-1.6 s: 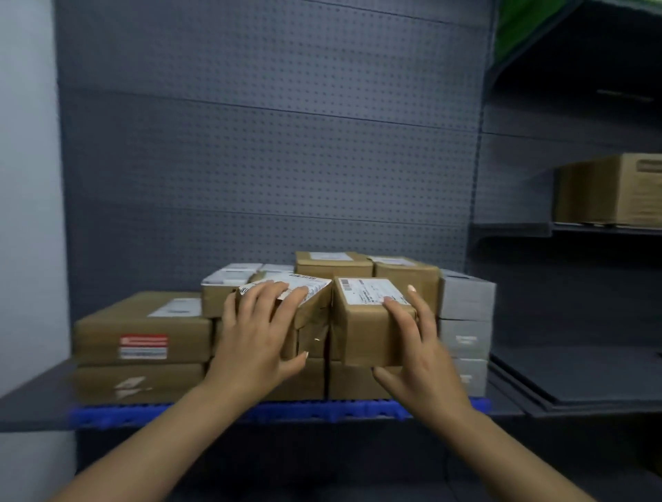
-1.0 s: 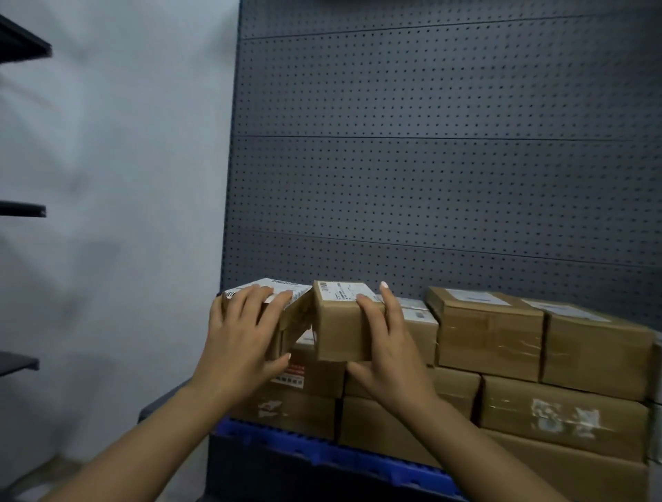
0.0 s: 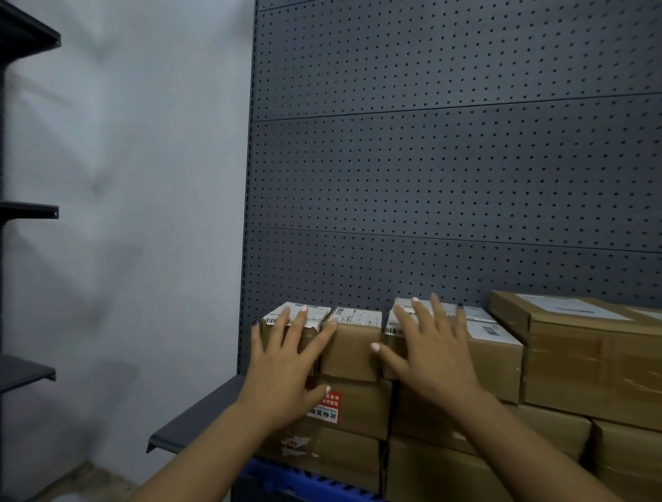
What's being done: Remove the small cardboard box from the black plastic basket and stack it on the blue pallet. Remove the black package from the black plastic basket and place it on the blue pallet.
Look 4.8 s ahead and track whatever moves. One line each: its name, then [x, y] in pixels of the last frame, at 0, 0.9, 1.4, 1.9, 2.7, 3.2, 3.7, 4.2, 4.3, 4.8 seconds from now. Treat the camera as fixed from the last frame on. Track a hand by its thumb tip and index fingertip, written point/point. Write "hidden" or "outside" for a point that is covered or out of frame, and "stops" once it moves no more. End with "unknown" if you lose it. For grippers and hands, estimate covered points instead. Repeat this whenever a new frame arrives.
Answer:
small cardboard box with white label: [292, 333] [320, 312] [326, 308] [327, 304] [326, 311] stops
small cardboard box with white label: [352, 344] [367, 325] [372, 317] stops
left hand: [333, 390]/[331, 316] [367, 352]/[353, 302] [370, 343]/[359, 297] [369, 339]/[359, 295] [437, 462]/[426, 377] outside unknown
right hand: [374, 341]/[393, 297] [401, 355]/[414, 322] [402, 355]/[421, 335] [402, 357]/[422, 339] [494, 473]/[491, 411] outside unknown

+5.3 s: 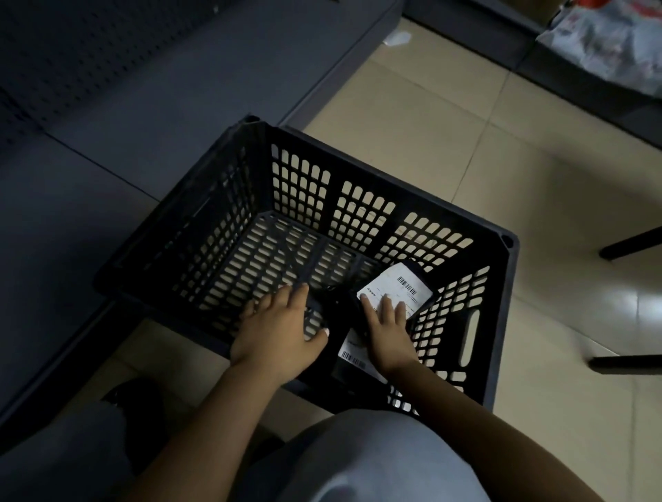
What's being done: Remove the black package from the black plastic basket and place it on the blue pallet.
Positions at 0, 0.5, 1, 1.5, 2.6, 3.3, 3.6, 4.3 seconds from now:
black plastic package with label: [391, 294] [379, 285] [182, 313] hidden hidden hidden hidden hidden
left hand: [329, 320]/[305, 270] [335, 331]/[309, 264] [262, 340]/[37, 89] unknown
right hand: [384, 338]/[369, 291] [401, 310]/[387, 273] [208, 399]/[192, 236] unknown

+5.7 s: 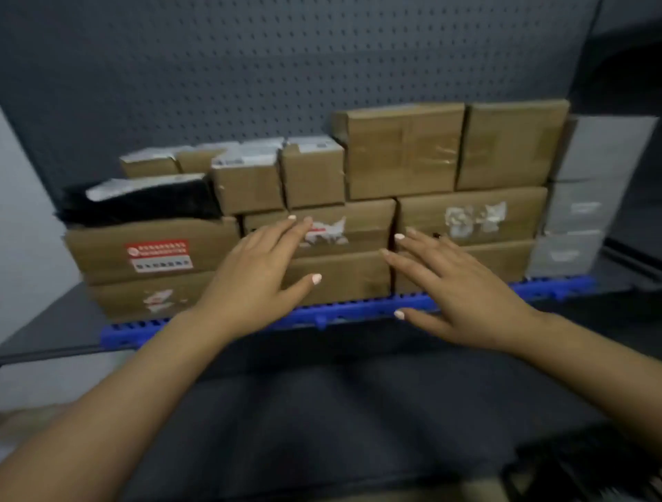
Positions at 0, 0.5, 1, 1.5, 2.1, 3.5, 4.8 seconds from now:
black plastic package with label: hidden hidden outside outside outside [576, 411] [89, 126]
left hand: [319, 274]/[307, 220] [566, 410]/[548, 349] outside outside outside [529, 483]/[490, 340] [37, 136]/outside
right hand: [396, 310]/[385, 251] outside/[657, 397] outside outside outside [620, 473]/[628, 354] [157, 144]/[142, 80]

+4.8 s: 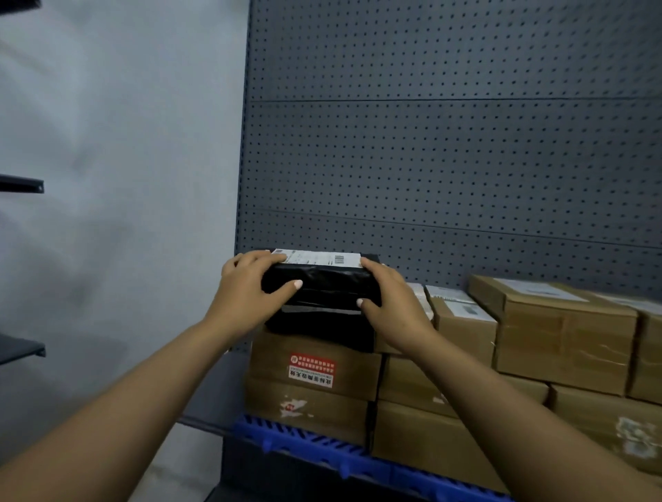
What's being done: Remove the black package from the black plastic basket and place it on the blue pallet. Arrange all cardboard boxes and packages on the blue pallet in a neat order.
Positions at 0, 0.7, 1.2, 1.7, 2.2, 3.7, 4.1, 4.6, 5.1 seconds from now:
black plastic package with label: [321, 275] [327, 294] [322, 291] [316, 290] [316, 283] stops
left hand: [296, 279]/[282, 252] [305, 287]/[307, 261] [338, 304]/[311, 258] [337, 319]/[317, 274] [355, 453]/[334, 381] outside outside outside outside
right hand: [359, 295]/[362, 253] [362, 309]/[367, 271] [366, 314]/[377, 268] [363, 327]/[379, 273] [420, 454]/[418, 380] outside outside outside outside

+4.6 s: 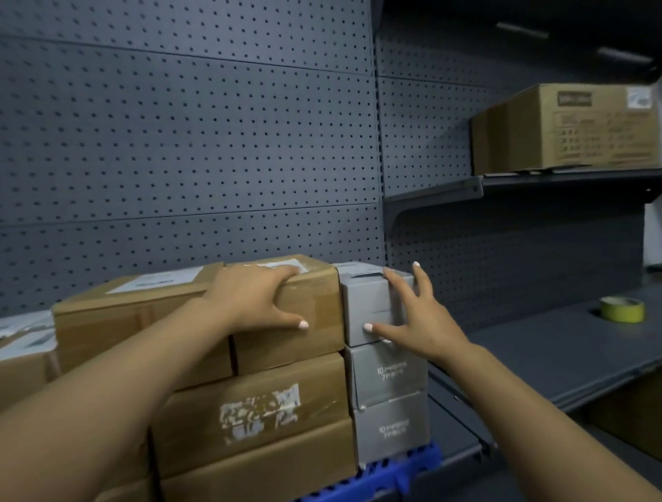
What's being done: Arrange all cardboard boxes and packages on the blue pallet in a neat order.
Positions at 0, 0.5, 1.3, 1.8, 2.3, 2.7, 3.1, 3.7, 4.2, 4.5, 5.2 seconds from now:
left hand: [311, 322]/[303, 263] [310, 321]/[307, 268] [312, 397]/[309, 295] [257, 496]/[277, 408] [263, 463]/[277, 402] [267, 465]/[277, 396] [180, 319]/[164, 256] [177, 341]/[177, 279] [204, 332]/[195, 270] [268, 317]/[253, 246] [316, 328]/[302, 267]
right hand: [366, 326]/[384, 267] [367, 343]/[380, 277] [354, 329]/[376, 254] [263, 335]/[267, 275] [281, 301]/[274, 278] [265, 304]/[271, 271] [218, 323]/[229, 268] [227, 339]/[231, 272] [227, 335]/[228, 263] [343, 298]/[341, 246] [352, 320]/[360, 273]

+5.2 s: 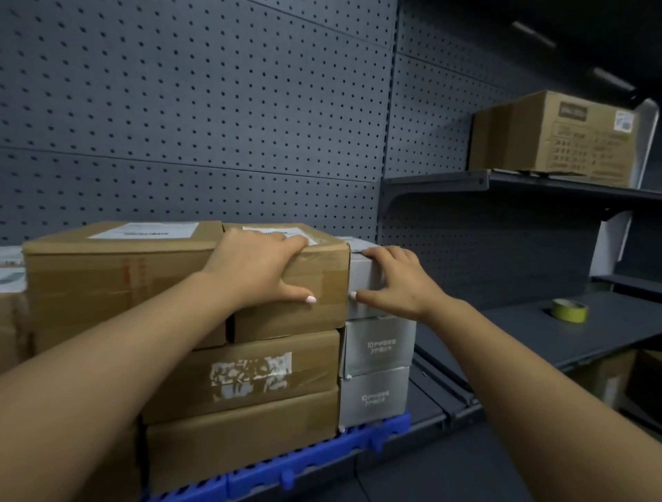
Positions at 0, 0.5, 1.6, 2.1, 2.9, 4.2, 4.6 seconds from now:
left hand: [322, 294]/[310, 234] [321, 292]/[309, 235] [324, 293]/[315, 234] [322, 294]/[314, 234] [75, 308]/[64, 211] outside outside
right hand: [352, 292]/[363, 248] [348, 281]/[370, 258] [374, 346]/[431, 276] [369, 345]/[428, 285] [202, 307]/[221, 212] [57, 318]/[84, 224] [55, 318]/[82, 225]

